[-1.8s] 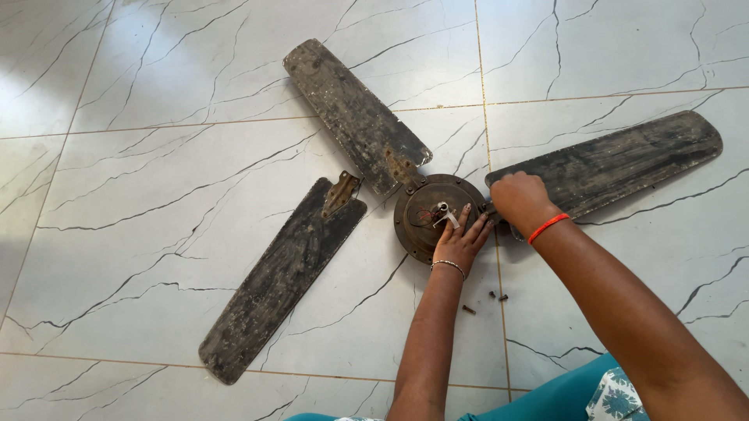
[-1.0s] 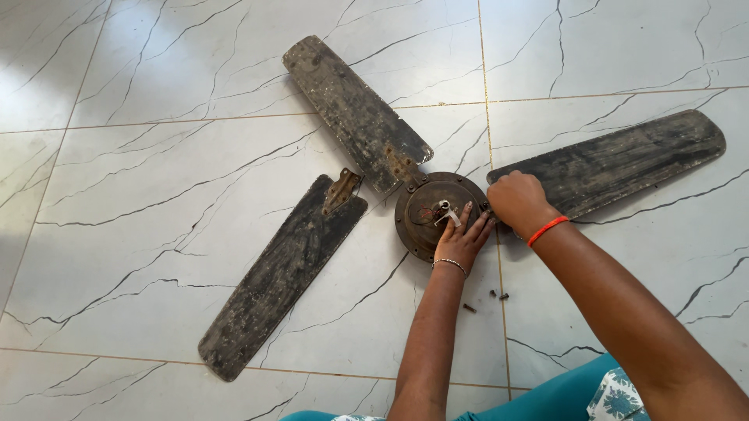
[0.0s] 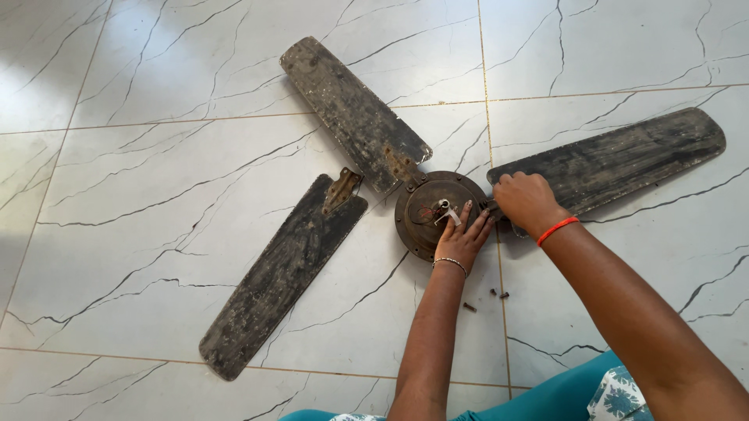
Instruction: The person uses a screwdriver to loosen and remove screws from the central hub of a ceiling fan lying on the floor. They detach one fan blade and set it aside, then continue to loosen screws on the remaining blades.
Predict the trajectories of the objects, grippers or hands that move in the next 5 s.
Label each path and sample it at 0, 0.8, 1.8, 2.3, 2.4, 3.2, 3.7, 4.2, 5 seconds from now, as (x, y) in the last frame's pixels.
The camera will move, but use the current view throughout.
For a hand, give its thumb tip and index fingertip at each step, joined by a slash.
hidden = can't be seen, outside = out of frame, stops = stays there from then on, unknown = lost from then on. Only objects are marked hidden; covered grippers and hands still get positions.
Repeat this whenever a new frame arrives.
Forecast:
right hand: (508, 197)/(506, 195) (482, 200)/(492, 201) (485, 202)/(495, 203) (484, 202)/(494, 199) stops

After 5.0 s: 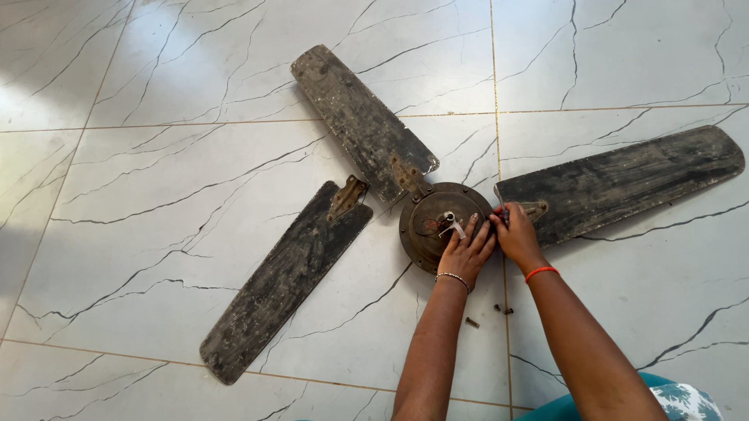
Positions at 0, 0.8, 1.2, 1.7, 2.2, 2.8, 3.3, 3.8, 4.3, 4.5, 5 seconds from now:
red-handled screwdriver: (503, 210) (503, 209) (501, 210) (501, 210) (502, 212) (502, 211) (501, 212) (512, 214) (513, 246) (515, 261) (508, 291)
small dark screw: hidden hidden hidden hidden hidden hidden hidden (497, 223) (506, 265) (508, 284) (507, 312)
left hand: (472, 263)/(495, 233) (471, 265)/(495, 233) (474, 264)/(495, 233) (473, 265)/(496, 234) (471, 267)/(495, 234) (473, 265)/(495, 234) (472, 266)/(495, 233) (474, 275)/(495, 233) (491, 283)/(492, 257) (493, 297)/(495, 273) (490, 330)/(491, 299)
right hand: (492, 215)/(500, 211) (491, 216)/(500, 212) (492, 217)/(498, 214) (491, 215)/(500, 214) (491, 216)/(501, 216) (491, 215)/(499, 214) (494, 216)/(498, 214) (501, 219)/(505, 216) (500, 254)/(502, 252) (501, 271)/(502, 268) (501, 301)/(499, 295)

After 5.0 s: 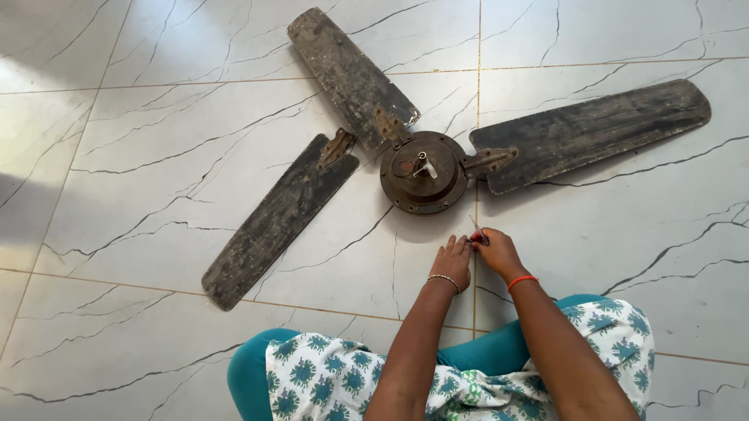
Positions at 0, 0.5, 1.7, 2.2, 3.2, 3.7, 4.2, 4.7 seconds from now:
red-handled screwdriver: (481, 235) (477, 234) (519, 208) (544, 195) (410, 113) (316, 185) (320, 206) (326, 208)
dark worn fan blade with bracket: (590, 134) (590, 134) (584, 138) (602, 79) (278, 150) (228, 203) (255, 226) (266, 225)
small dark screw: (469, 241) (467, 238) hidden hidden (455, 247) stops
left hand: (463, 269)/(466, 243) (461, 265)/(465, 238) (471, 233)/(476, 213) (477, 205)/(470, 170) (356, 166)/(354, 176) (295, 195)/(302, 204) (305, 216)/(311, 223) (319, 218)/(324, 220)
right hand: (474, 244)/(473, 239) (471, 242)/(472, 237) (509, 191)/(523, 193) (530, 177)/(546, 172) (416, 110)/(391, 90) (337, 186)/(312, 174) (343, 207)/(316, 196) (345, 207)/(322, 197)

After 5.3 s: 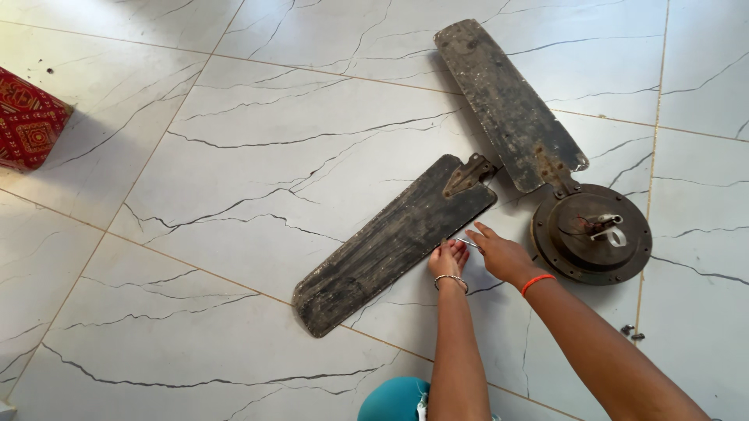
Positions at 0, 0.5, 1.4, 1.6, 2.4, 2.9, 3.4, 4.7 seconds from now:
red-handled screwdriver: (469, 243) (557, 217) (619, 234) (617, 242) (623, 249) (595, 275) (596, 279) (654, 239)
round fan motor hub with one blade attached: (591, 233) (591, 233) (563, 229) (562, 232) (558, 225) (559, 226) (557, 233) (571, 246)
left hand: (444, 239)/(453, 241) (529, 243)/(519, 237) (578, 265)/(534, 226) (575, 264)/(533, 225) (572, 260)/(527, 225) (567, 265)/(530, 223) (575, 271)/(532, 228) (608, 270)/(536, 235)
right hand: (486, 251)/(468, 233) (561, 223)/(558, 218) (611, 228)/(610, 228) (607, 234)/(607, 237) (616, 243)/(602, 257) (589, 249)/(583, 263) (587, 258)/(583, 272) (666, 242)/(668, 233)

